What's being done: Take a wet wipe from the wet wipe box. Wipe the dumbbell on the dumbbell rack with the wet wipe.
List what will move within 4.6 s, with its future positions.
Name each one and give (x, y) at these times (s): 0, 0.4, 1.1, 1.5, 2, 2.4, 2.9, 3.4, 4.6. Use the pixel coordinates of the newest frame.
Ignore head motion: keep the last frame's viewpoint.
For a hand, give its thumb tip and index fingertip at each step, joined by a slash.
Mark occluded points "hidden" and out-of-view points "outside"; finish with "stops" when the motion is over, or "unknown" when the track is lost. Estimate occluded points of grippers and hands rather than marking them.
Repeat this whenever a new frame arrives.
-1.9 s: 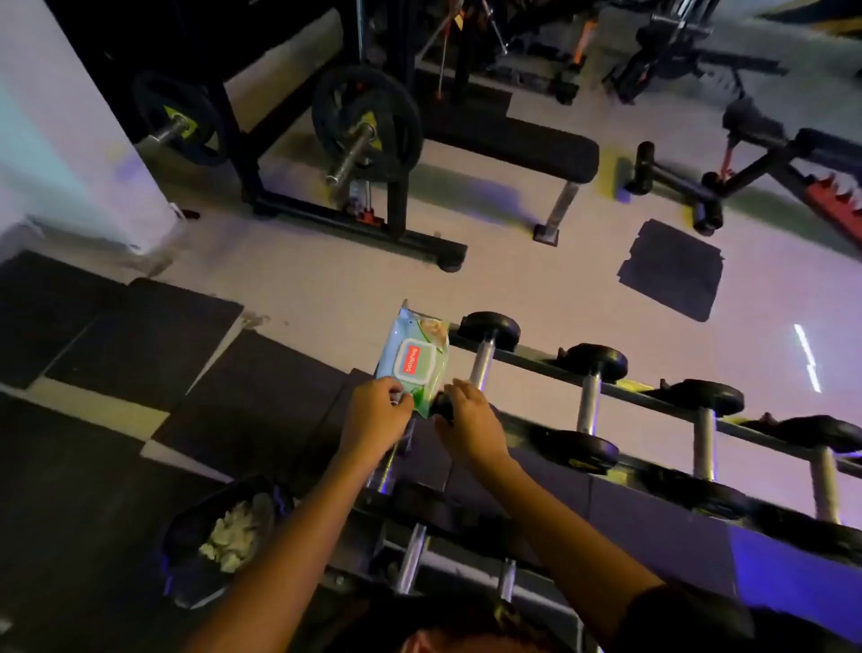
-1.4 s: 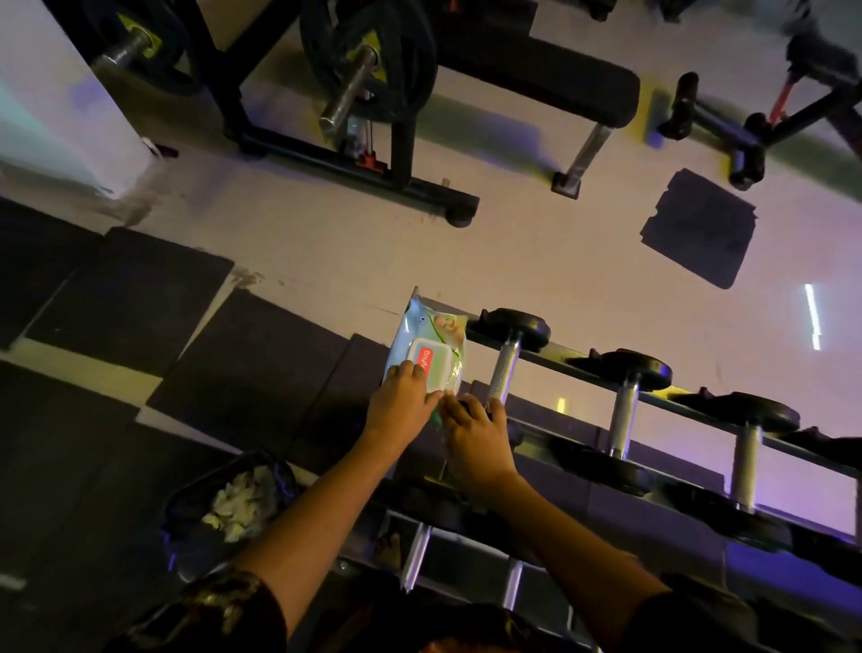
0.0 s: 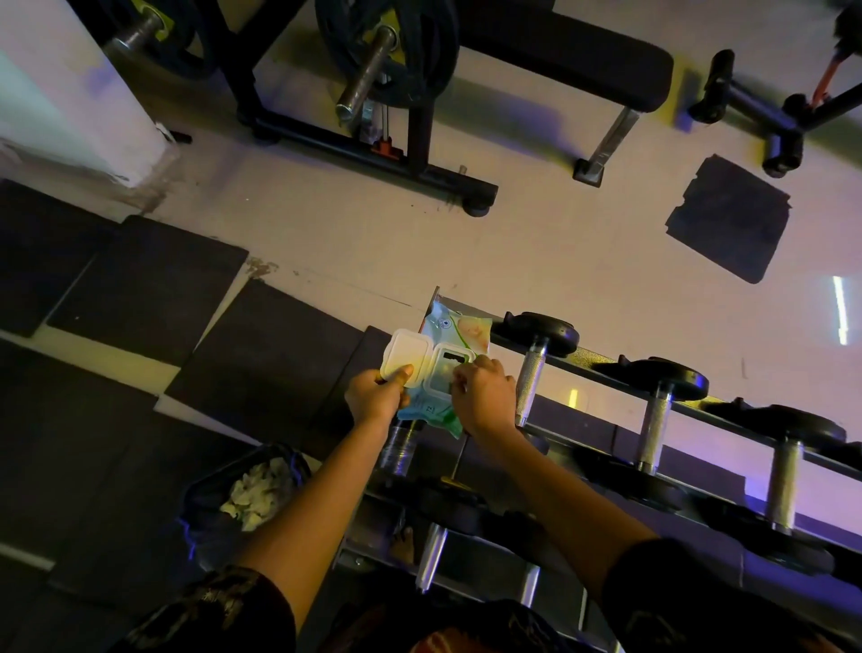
white wet wipe: hidden hidden hidden hidden (479, 366) (545, 389) (525, 413) (542, 368) (539, 358)
left hand: (407, 368)/(402, 384) (408, 367)/(397, 382) (411, 371)/(402, 381) (411, 369)/(402, 380) (413, 367)/(402, 382) (422, 396)/(415, 400) (509, 450)/(506, 408) (509, 446)/(503, 422) (484, 415)/(481, 442)
right hand: (455, 379)/(457, 376) (445, 378)/(448, 359) (445, 379)/(454, 378) (469, 374)/(460, 378) (518, 356)/(508, 354) (579, 365)/(579, 365) (529, 412)/(536, 410) (549, 376)/(546, 374) (548, 362)/(534, 368)

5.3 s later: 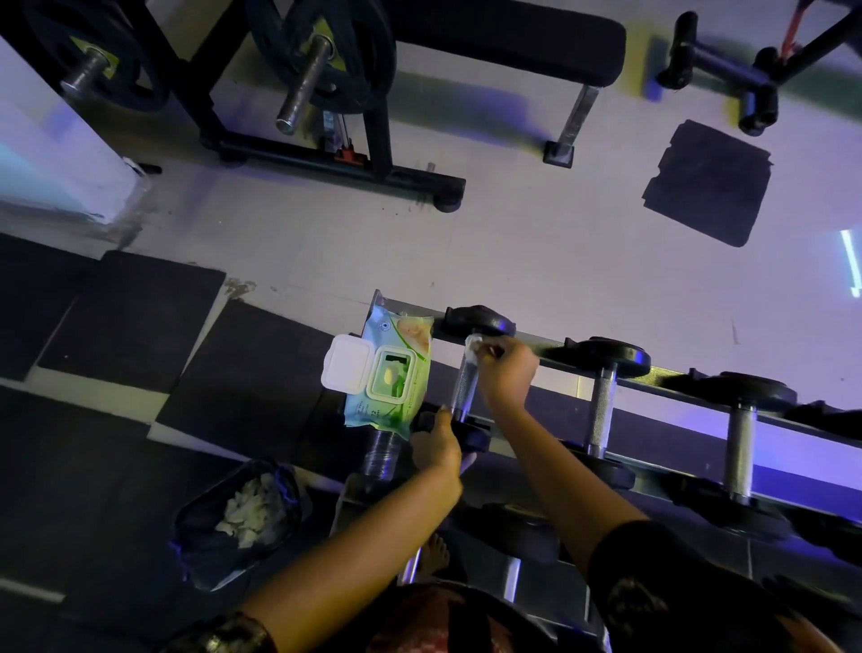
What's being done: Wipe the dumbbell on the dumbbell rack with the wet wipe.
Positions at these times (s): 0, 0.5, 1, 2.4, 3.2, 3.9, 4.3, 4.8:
white wet wipe: (474, 347) (475, 353) (467, 381) (492, 408) (610, 447) (606, 389) (608, 395) (603, 434)
left hand: (446, 404)/(445, 422) (445, 412)/(439, 418) (454, 425)/(426, 411) (466, 430)/(450, 432) (612, 480)/(586, 466) (616, 472)/(580, 471) (621, 470)/(578, 476) (616, 468)/(580, 480)
right hand: (481, 348)/(477, 346) (479, 356)/(473, 361) (475, 380)/(464, 391) (496, 404)/(499, 407) (622, 449)/(621, 439) (614, 389)/(613, 392) (620, 401)/(611, 401) (612, 438)/(602, 441)

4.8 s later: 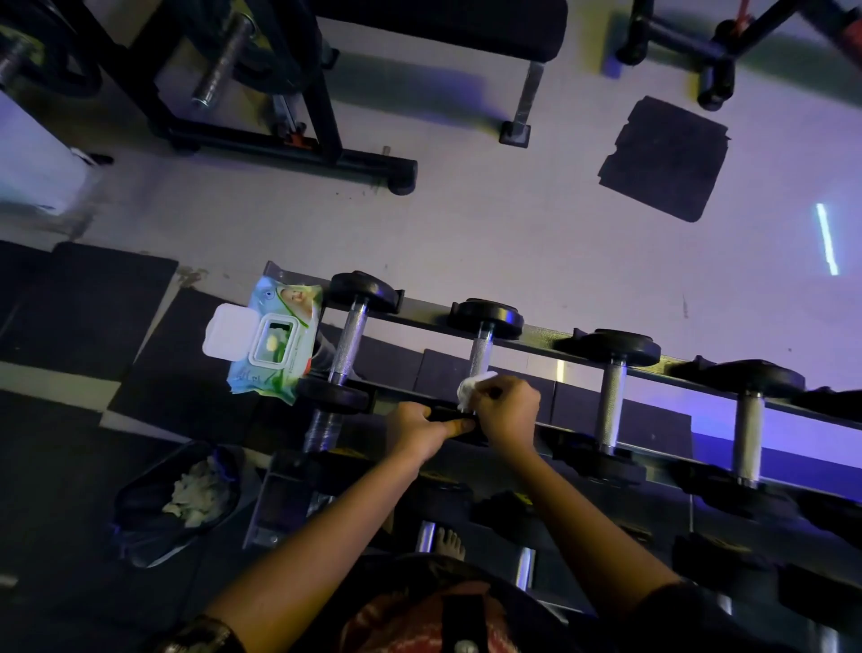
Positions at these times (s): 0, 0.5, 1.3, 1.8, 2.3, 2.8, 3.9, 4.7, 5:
white wet wipe: (470, 390) (470, 391) (474, 374) (474, 377) (480, 339) (481, 340) (473, 391) (575, 424) (635, 443)
left hand: (478, 421)/(450, 435) (473, 423)/(449, 434) (453, 401)/(473, 426) (458, 406)/(453, 416) (460, 422)/(446, 411) (462, 421)/(443, 407) (462, 424)/(436, 408) (552, 448)/(523, 424) (618, 479)/(587, 457)
right hand: (478, 394)/(468, 396) (481, 401)/(468, 404) (490, 380)/(471, 384) (483, 383)/(478, 378) (497, 348)/(481, 345) (495, 345)/(484, 343) (477, 398)/(476, 396) (586, 425)/(586, 423) (651, 447)/(649, 442)

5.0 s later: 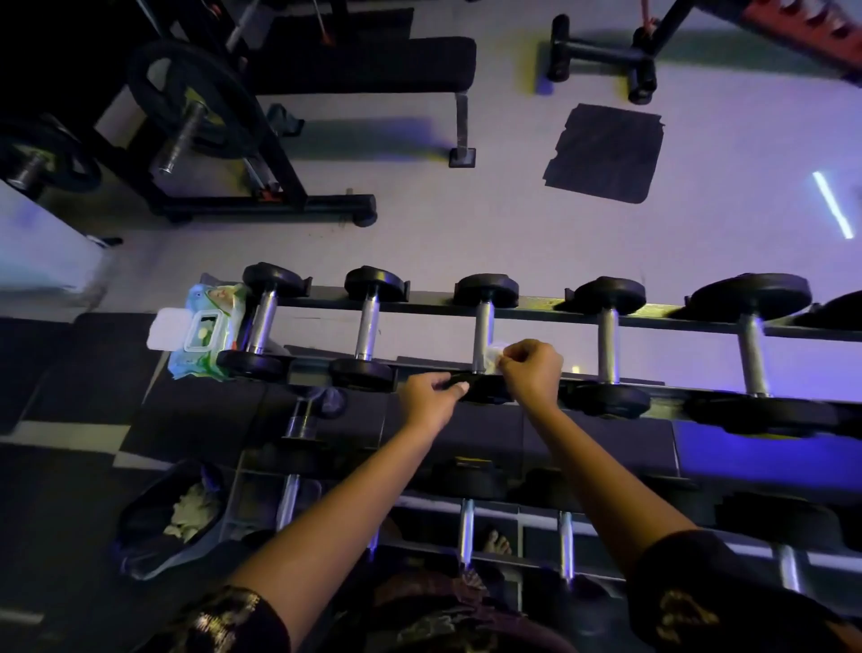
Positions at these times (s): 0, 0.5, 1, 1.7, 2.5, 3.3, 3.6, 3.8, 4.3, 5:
white wet wipe: (492, 358) (479, 361) (481, 356) (480, 361) (485, 320) (491, 325) (485, 354) (485, 311) (483, 323) (482, 308)
right hand: (505, 359)/(504, 356) (488, 358)/(487, 354) (484, 359)/(486, 357) (484, 358)/(484, 361) (489, 320)/(485, 319) (492, 320)/(494, 319) (491, 343)/(493, 343) (491, 301)/(494, 301) (492, 320)/(486, 321) (493, 308)/(488, 310)

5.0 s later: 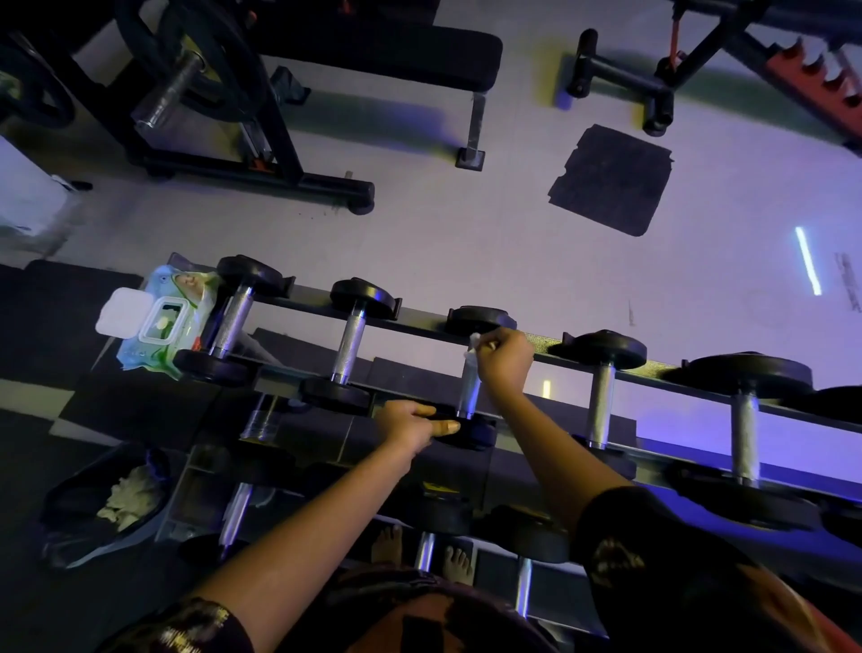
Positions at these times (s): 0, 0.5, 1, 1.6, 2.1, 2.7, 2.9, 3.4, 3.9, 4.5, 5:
white wet wipe: (475, 343) (463, 401) (476, 353) (476, 344) (475, 357) (467, 405) (511, 407) (620, 444) (605, 434) (595, 414) (606, 382)
left hand: (453, 427)/(437, 417) (452, 412)/(470, 421) (467, 413)/(431, 415) (464, 424)/(444, 419) (470, 422)/(443, 425) (467, 426)/(456, 421) (498, 424)/(479, 410) (612, 463)/(588, 455) (610, 448)/(586, 456) stops
right hand: (487, 346)/(481, 347) (468, 393)/(472, 395) (477, 349)/(481, 351) (483, 345)/(481, 344) (476, 350)/(478, 352) (470, 398)/(477, 401) (519, 404)/(527, 398) (628, 436)/(630, 432) (611, 432)/(614, 431) (602, 407)/(603, 406) (618, 382)/(613, 383)

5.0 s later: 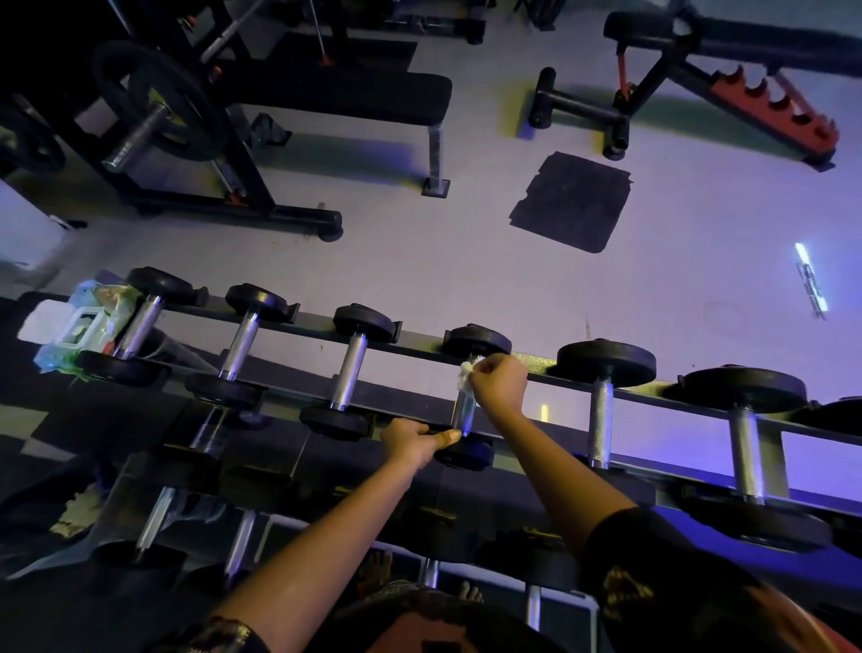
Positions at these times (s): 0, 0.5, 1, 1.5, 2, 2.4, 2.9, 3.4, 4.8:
white wet wipe: (467, 372) (472, 364) (467, 384) (461, 414) (461, 414) (474, 366) (475, 363) (462, 407) (468, 389)
left hand: (459, 434)/(443, 439) (458, 432)/(439, 441) (458, 432)/(440, 441) (457, 434)/(441, 441) (461, 434)/(441, 444) (457, 434)/(441, 438) (457, 433)/(439, 432) (438, 425)/(436, 445) (466, 444)/(447, 447)
right hand: (479, 371)/(474, 373) (479, 363)/(478, 364) (476, 381)/(473, 383) (466, 419)/(466, 418) (469, 414)/(469, 414) (481, 369)/(483, 368) (485, 368)/(483, 367) (467, 413)/(469, 416) (473, 398)/(472, 401)

